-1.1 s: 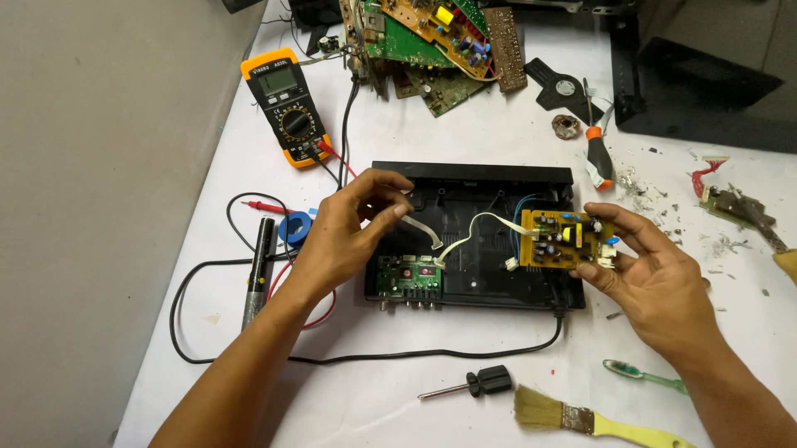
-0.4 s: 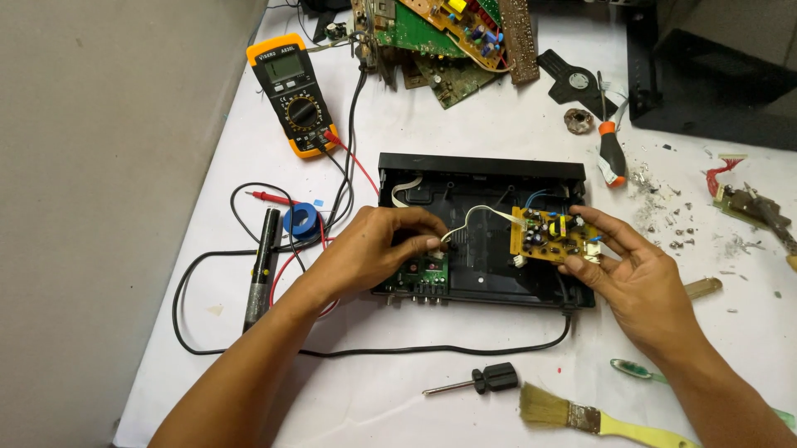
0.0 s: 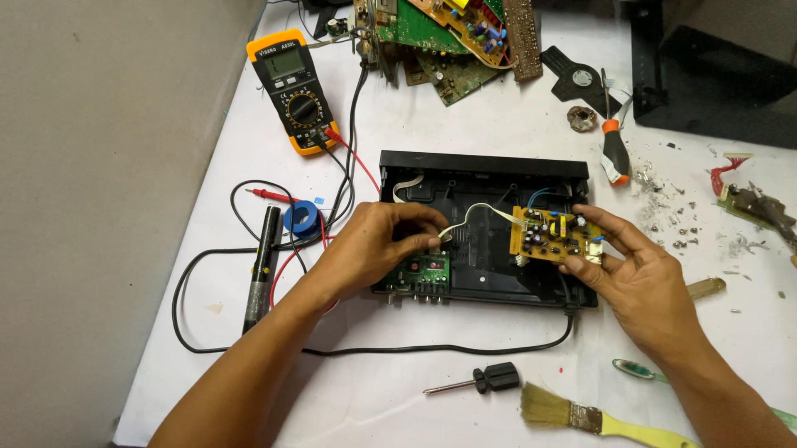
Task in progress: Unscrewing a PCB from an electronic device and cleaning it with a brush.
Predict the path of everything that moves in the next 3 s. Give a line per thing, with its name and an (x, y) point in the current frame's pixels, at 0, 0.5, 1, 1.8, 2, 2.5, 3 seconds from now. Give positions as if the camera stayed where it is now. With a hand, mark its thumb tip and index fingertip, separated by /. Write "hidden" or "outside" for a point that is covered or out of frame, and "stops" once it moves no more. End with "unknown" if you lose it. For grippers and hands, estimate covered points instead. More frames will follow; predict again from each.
yellow power supply circuit board: (555, 236) (556, 237) (554, 239) (556, 236) (551, 229) (496, 198) (487, 194)
white power connector cable: (471, 209) (470, 207) (468, 210) (467, 210) (462, 204) (434, 192) (429, 192)
left hand: (440, 243)/(448, 234) (444, 248)/(445, 237) (439, 250)/(442, 239) (441, 250)/(440, 232) (476, 260)/(474, 187) (468, 233)/(466, 170) (462, 228)/(455, 172)
right hand: (569, 263)/(577, 207) (567, 265)/(576, 207) (566, 268)/(576, 207) (569, 269)/(579, 205) (569, 260)/(576, 195) (541, 249)/(555, 169) (561, 261)/(562, 218)

